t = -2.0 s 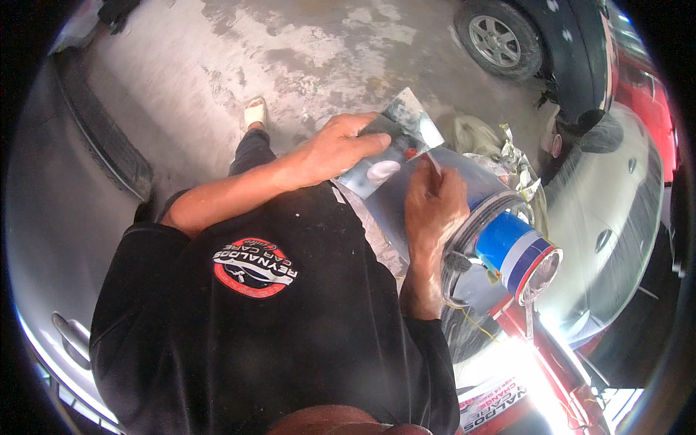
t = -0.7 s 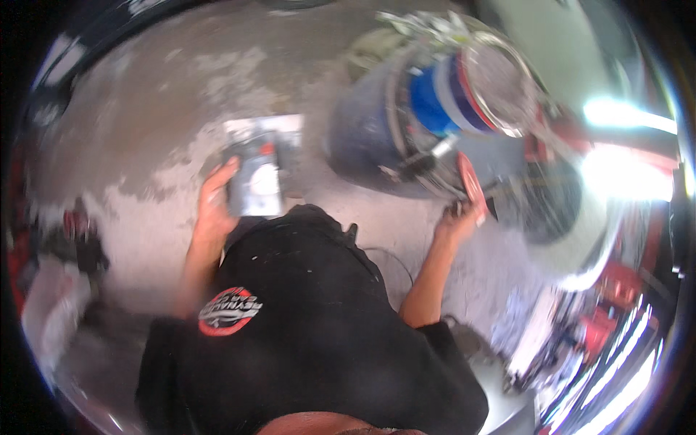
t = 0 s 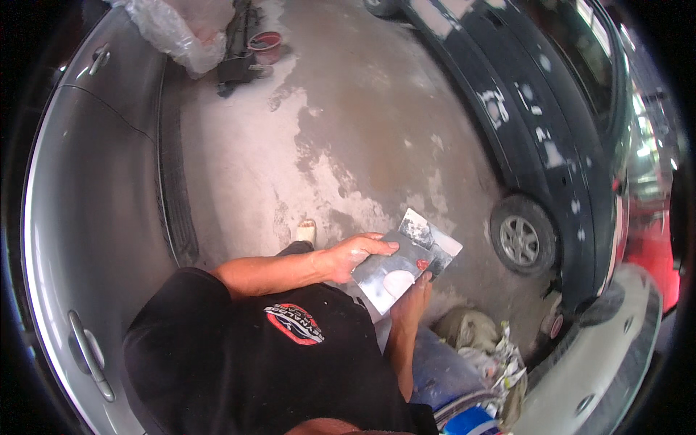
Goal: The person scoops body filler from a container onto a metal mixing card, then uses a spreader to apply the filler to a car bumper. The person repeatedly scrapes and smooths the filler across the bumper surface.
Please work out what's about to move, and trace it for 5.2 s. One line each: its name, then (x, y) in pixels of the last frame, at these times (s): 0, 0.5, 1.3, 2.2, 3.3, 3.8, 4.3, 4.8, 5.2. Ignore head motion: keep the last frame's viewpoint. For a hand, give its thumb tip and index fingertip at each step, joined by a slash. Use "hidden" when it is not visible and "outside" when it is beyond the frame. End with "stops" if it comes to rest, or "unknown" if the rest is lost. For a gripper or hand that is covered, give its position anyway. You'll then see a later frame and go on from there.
metal mixing card with filler: (391, 272) (386, 210) (366, 18) outside outside outside outside outside outside
thin metal spreader: (432, 239) (480, 208) (394, 39) outside outside outside outside outside outside
left hand: (396, 245)/(404, 248) (371, 187)/(391, 191) (354, 8)/(360, 8) outside outside outside outside outside outside
right hand: (419, 274)/(410, 269) (481, 217)/(485, 199) (410, 51)/(391, 38) outside outside outside outside outside outside

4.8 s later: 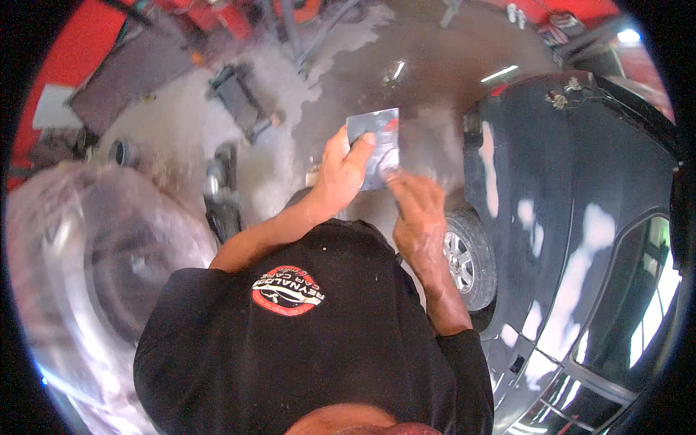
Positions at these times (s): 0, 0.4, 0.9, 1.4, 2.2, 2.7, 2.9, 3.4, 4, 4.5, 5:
metal mixing card with filler: (374, 148) (430, 71) outside outside (531, 2) (552, 20) (559, 22) (573, 29) (587, 52) (594, 67) (596, 78)
thin metal spreader: (394, 175) (470, 84) (480, 30) (509, 28) (543, 6) (556, 22) (569, 39) (569, 27) (587, 52) (595, 70) (598, 73)
left hand: (372, 138)/(380, 127) (423, 49)/(436, 61) outside outside outside/(533, 3) (554, 18)/(554, 22) (561, 20)/(562, 26) (574, 27)/(575, 31) (589, 52)/(588, 56) (596, 67)/(595, 71) (599, 80)/(598, 84)
right hand: (413, 206)/(397, 182) (467, 109)/(465, 81) (488, 44)/(483, 25) (507, 37)/(509, 24) (539, 12)/(543, 1) (557, 28)/(558, 22) (564, 38)/(566, 33) (568, 29)/(571, 26) (586, 53)/(588, 51) (590, 65)/(595, 66) (593, 66)/(600, 70)

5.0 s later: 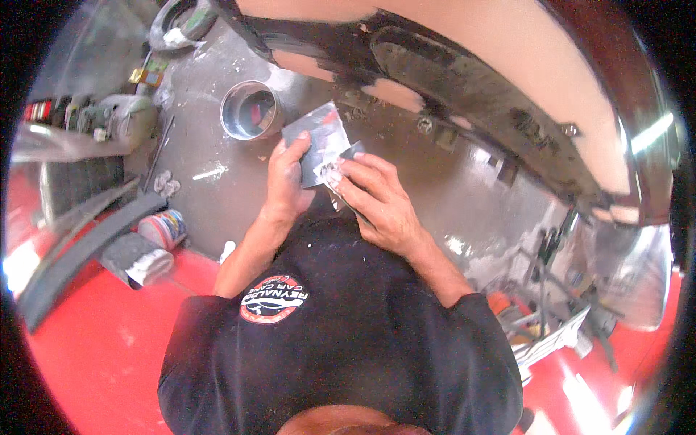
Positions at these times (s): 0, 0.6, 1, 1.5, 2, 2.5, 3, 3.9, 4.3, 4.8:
metal mixing card with filler: (318, 145) (356, 161) (419, 172) (448, 187) (459, 216) (435, 190) (442, 216) (436, 204) (438, 198) (451, 199)
thin metal spreader: (344, 169) (414, 187) (424, 208) (482, 220) (488, 242) (457, 247) (444, 245) (459, 256) (442, 235) (453, 225)
left hand: (304, 133)/(312, 121) (352, 139)/(366, 137) (420, 162)/(425, 150) (451, 174)/(454, 163) (465, 201)/(467, 193) (438, 183)/(443, 167) (448, 214)/(453, 198) (432, 187)/(442, 178) (439, 194)/(447, 179) (448, 200)/(456, 188)
right hand: (362, 199)/(338, 178) (406, 212)/(398, 189) (421, 233)/(414, 211) (467, 240)/(479, 221) (471, 255)/(482, 244) (450, 269)/(450, 261) (446, 267)/(446, 250) (458, 269)/(453, 261) (458, 252)/(449, 237) (453, 242)/(449, 223)

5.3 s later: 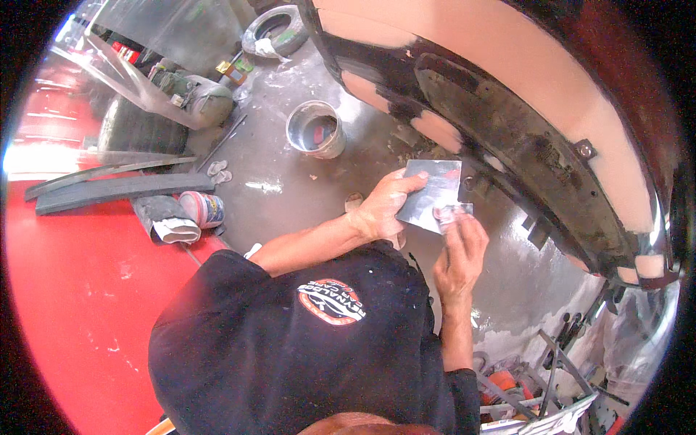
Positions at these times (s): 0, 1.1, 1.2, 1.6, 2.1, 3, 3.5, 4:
metal mixing card with filler: (430, 195) (423, 172) (435, 183) (435, 188) (440, 197) (358, 159) (293, 148) (277, 153)
thin metal spreader: (455, 216) (445, 232) (460, 232) (447, 220) (460, 210) (481, 169) (449, 67) (428, 34)
left hand: (425, 174)/(440, 172) (422, 162)/(433, 155) (432, 169)/(443, 163) (432, 172)/(444, 164) (439, 181)/(452, 175) (337, 140)/(358, 133) (280, 139)/(296, 133) (263, 151)/(271, 146)
right hand: (455, 248)/(449, 220) (452, 262)/(443, 236) (456, 263)/(450, 238) (464, 249)/(453, 221) (468, 234)/(455, 206) (479, 181)/(480, 156) (448, 75)/(457, 65) (428, 42)/(432, 26)

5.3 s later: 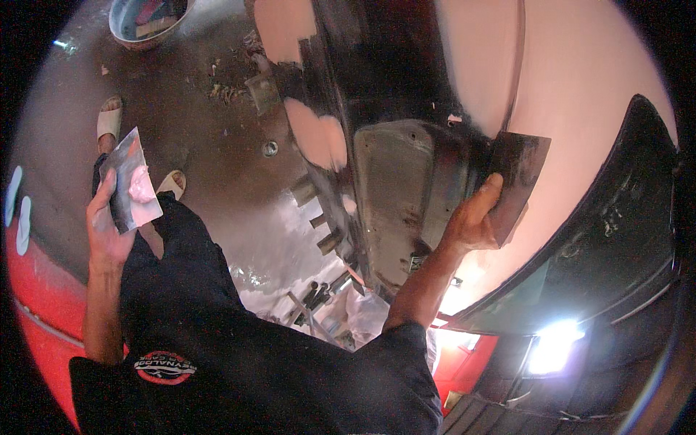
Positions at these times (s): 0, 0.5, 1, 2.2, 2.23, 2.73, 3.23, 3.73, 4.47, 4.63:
metal mixing card with filler: (130, 183) (128, 182) (126, 180) (122, 171) (122, 169) (122, 170) (109, 155) (223, 232) (289, 270) (287, 275)
thin metal spreader: (517, 185) (530, 154) (547, 100) (569, 52) (570, 48) (564, 60) (284, 181) (296, 246) (296, 294) (299, 282)
left hand: (110, 174)/(124, 159) (106, 171)/(122, 158) (107, 171)/(120, 156) (102, 160)/(119, 149) (102, 161)/(119, 150) (100, 155)/(116, 143) (79, 136)/(110, 112) (216, 217)/(231, 192) (300, 260)/(286, 258) (298, 269)/(281, 258)
right hand: (497, 176)/(509, 177) (509, 138)/(516, 146) (524, 87)/(530, 95) (538, 40)/(550, 53) (539, 35)/(550, 48) (539, 34)/(555, 36) (289, 200)/(300, 189) (295, 258)/(300, 250) (295, 297)/(301, 290) (295, 289)/(300, 280)

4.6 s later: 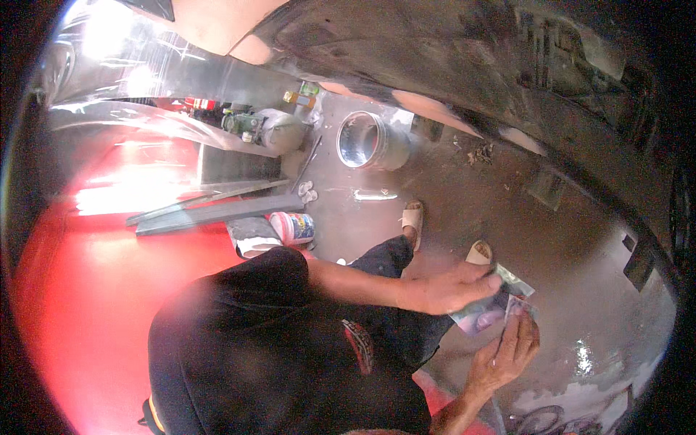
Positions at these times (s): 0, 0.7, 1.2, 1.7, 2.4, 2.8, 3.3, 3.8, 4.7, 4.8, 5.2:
metal mixing card with filler: (489, 299) (452, 268) (333, 220) (242, 176) (226, 183) (233, 215) (261, 206) (271, 254) (278, 248) (271, 244) (278, 270)
thin metal spreader: (515, 315) (443, 310) (342, 250) (246, 209) (242, 223) (244, 253) (232, 252) (275, 303) (313, 307) (318, 314) (324, 340)
left hand: (492, 283)/(489, 274) (452, 247)/(465, 249) (330, 201)/(353, 199) (235, 172)/(252, 162) (219, 171)/(234, 164) (224, 195)/(245, 199) (250, 192)/(273, 186) (266, 232)/(287, 238) (270, 225)/(292, 227) (263, 221)/(284, 220) (270, 243)/(296, 253)
right hand: (509, 329)/(515, 311) (431, 333)/(433, 313) (339, 283)/(325, 250) (248, 232)/(237, 206) (244, 249)/(235, 220) (252, 269)/(231, 247) (239, 280)/(216, 254) (268, 311)/(254, 290) (313, 324)/(295, 300) (317, 330)/(302, 306) (326, 354)/(308, 328)

